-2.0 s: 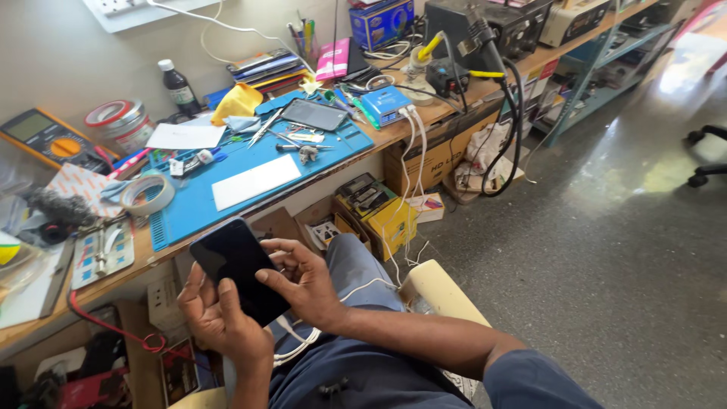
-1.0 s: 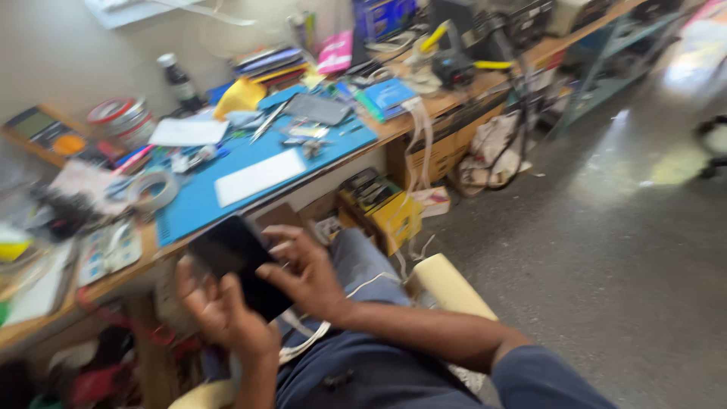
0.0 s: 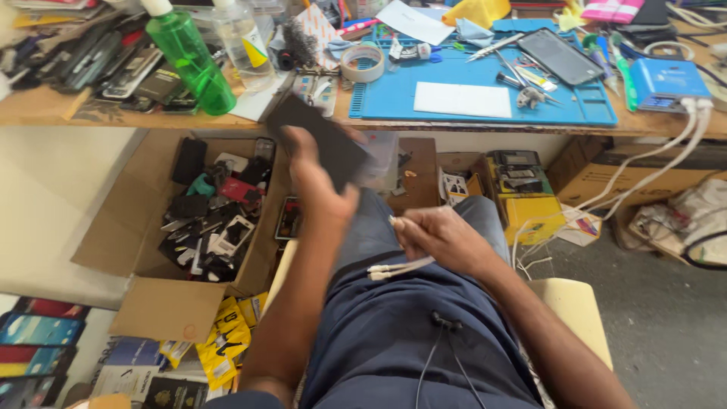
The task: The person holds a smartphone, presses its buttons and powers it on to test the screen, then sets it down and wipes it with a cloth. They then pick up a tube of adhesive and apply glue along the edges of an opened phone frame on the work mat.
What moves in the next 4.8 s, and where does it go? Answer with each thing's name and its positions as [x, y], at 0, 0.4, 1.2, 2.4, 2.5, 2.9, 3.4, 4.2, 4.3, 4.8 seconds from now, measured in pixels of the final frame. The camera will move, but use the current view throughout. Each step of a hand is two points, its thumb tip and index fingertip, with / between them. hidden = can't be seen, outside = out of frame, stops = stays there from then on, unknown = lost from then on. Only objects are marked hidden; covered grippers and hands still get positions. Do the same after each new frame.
black Samsung smartphone: [318, 141] [451, 101] [482, 98] [425, 11] outside outside outside outside outside outside
white charging cable: [423, 259] [541, 189] [593, 213] stops
metal tweezers: [495, 45] [495, 45] [495, 45] [495, 45] [495, 45] outside outside outside outside outside
left hand: [276, 118]/[318, 104] [426, 84]/[463, 61] [446, 81]/[497, 58] outside outside outside outside outside outside outside
right hand: [401, 228]/[408, 246] [552, 118]/[555, 103] [585, 91]/[597, 58] [545, 7]/outside outside outside outside outside outside outside

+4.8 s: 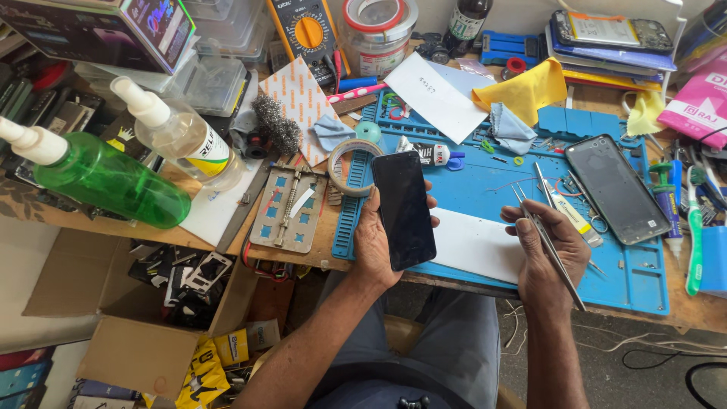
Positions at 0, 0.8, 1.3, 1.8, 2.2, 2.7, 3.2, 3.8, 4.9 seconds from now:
black Samsung smartphone: [403, 210] [460, 247] [522, 258] [556, 253] [578, 238] [600, 270] [627, 313] [599, 361] outside
metal tweezers: [549, 247] [616, 284] [684, 297] [717, 293] outside outside outside outside hidden
left hand: [371, 186]/[413, 175] [430, 221]/[474, 210] [490, 232]/[532, 220] [527, 228]/[567, 215] [548, 211]/[585, 197] [569, 249]/[606, 229] [597, 288]/[634, 264] [557, 328]/[610, 309] outside/[710, 232]
right hand: [522, 220]/[526, 203] [588, 256]/[591, 236] [647, 267]/[651, 245] [680, 262]/[683, 241] [704, 246]/[708, 224] outside outside outside outside

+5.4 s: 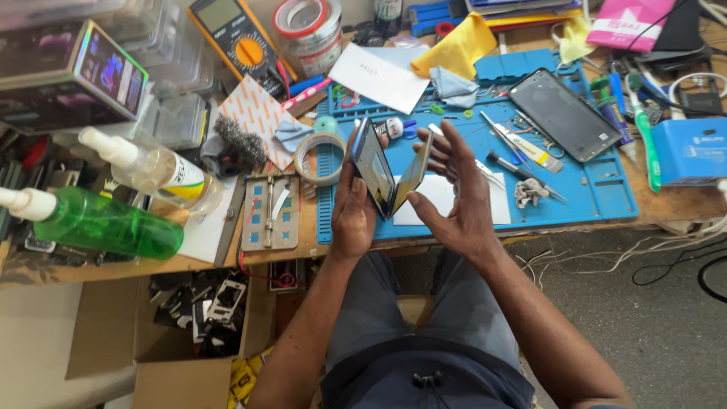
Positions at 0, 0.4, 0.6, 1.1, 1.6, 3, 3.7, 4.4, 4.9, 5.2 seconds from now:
black Samsung smartphone: [381, 170] [371, 176] [377, 182] [363, 185] [369, 187] [438, 201] [491, 235] [482, 216] [413, 200] [387, 195]
left hand: [356, 180]/[360, 134] [351, 188]/[356, 149] [379, 199]/[370, 171] [369, 202]/[327, 168] [375, 207]/[326, 168] [387, 213]/[361, 161] [447, 269]/[440, 188] [474, 254]/[475, 175] [381, 216]/[413, 170] [342, 193]/[397, 159]
right hand: [409, 195]/[447, 122] [415, 208]/[473, 146] [414, 222]/[473, 153] [407, 224]/[464, 159] [405, 231]/[464, 165] [454, 238]/[461, 152] [575, 240]/[585, 177] [478, 272]/[533, 196] [413, 259]/[454, 195] [458, 229]/[473, 187]

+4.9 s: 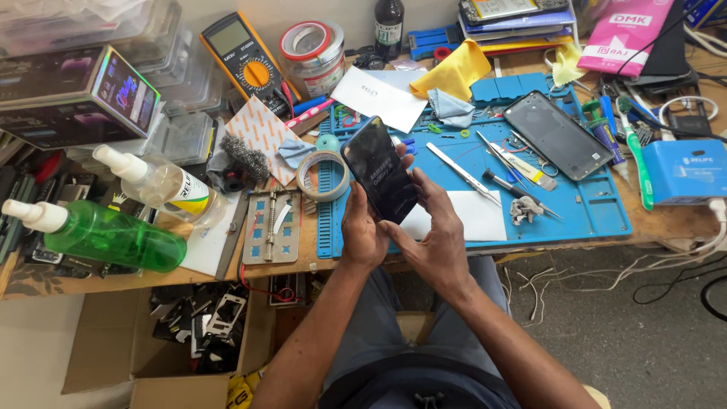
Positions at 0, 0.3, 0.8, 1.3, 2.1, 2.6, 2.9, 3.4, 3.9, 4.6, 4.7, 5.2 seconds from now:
black Samsung smartphone: [381, 172] [360, 170] [365, 179] [373, 181] [372, 184] [370, 179] [364, 185] [370, 189] stops
left hand: [350, 182]/[381, 146] [320, 166]/[370, 140] [320, 170]/[375, 148] [327, 172]/[378, 157] [329, 174]/[382, 161] [321, 172]/[368, 155] [342, 176]/[377, 157] [341, 182]/[380, 164] [349, 181]/[377, 168] [333, 174]/[381, 158] [329, 176]/[378, 159] [374, 188]/[380, 169]
right hand: [383, 226]/[417, 167] [423, 201]/[434, 162] [465, 172]/[463, 150] [381, 213]/[381, 156] [368, 235]/[364, 172] [382, 252]/[364, 200] [423, 170]/[435, 120] [392, 207]/[390, 194] [390, 203]/[402, 164] [398, 201]/[412, 154] [398, 205]/[412, 155] [396, 206]/[405, 163]

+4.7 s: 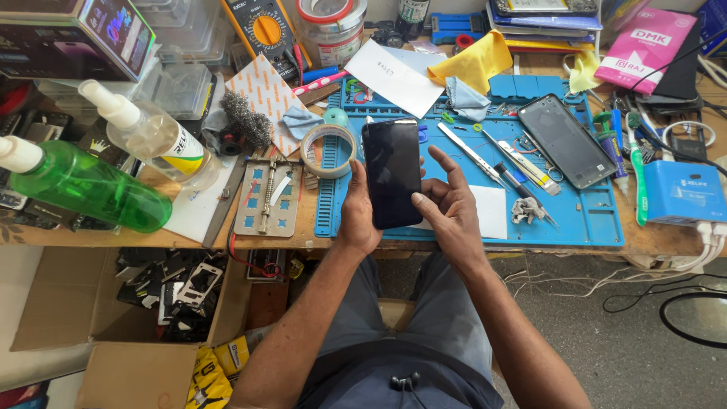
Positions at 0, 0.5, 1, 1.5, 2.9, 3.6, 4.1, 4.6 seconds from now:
black Samsung smartphone: [393, 174] [390, 176] [394, 176] [376, 193] outside outside outside outside
left hand: [354, 161]/[402, 149] [394, 178]/[402, 160] [396, 175]/[405, 160] [366, 191]/[388, 156] outside/[436, 391] outside outside outside/[385, 376]
right hand: [414, 197]/[433, 150] [411, 198]/[424, 157] [413, 205]/[424, 158] [490, 267]/[531, 222] outside outside outside outside/[416, 395]

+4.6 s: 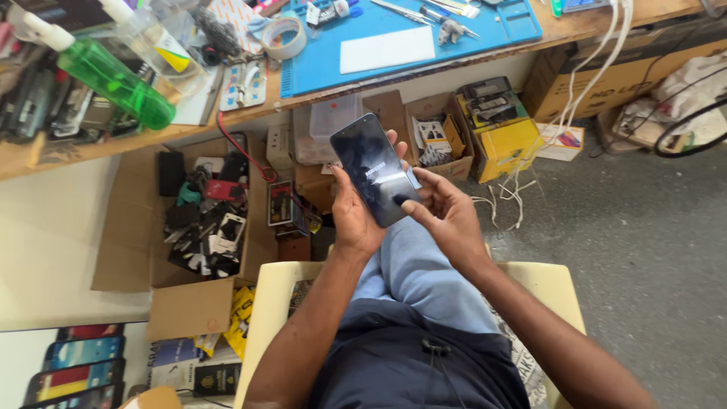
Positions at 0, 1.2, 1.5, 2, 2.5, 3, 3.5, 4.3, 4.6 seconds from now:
black Samsung smartphone: [375, 169] [391, 8] [369, 52] [368, 64] [362, 57] [356, 63] [356, 63] [364, 65] [367, 67]
crumpled grey-white wiping rag: [451, 32] [451, 32] [451, 32] [451, 32] [451, 32] [451, 32] [446, 69] [402, 66] [422, 47]
left hand: [330, 164]/[375, 131] [304, 262]/[291, 238] [297, 235]/[289, 209] [288, 126]/[273, 92] [328, 88]/[313, 35] [303, 80]/[299, 43] [328, 100]/[316, 44] [338, 89]/[340, 59] [339, 92]/[340, 58]
right hand: [402, 209]/[412, 169] [422, 5]/[410, 12] [393, 41]/[387, 46] [385, 50]/[382, 46] [382, 48]/[371, 36] [445, 36]/[441, 11] [431, 56]/[423, 34] [409, 58]/[392, 43] [423, 42]/[411, 26]

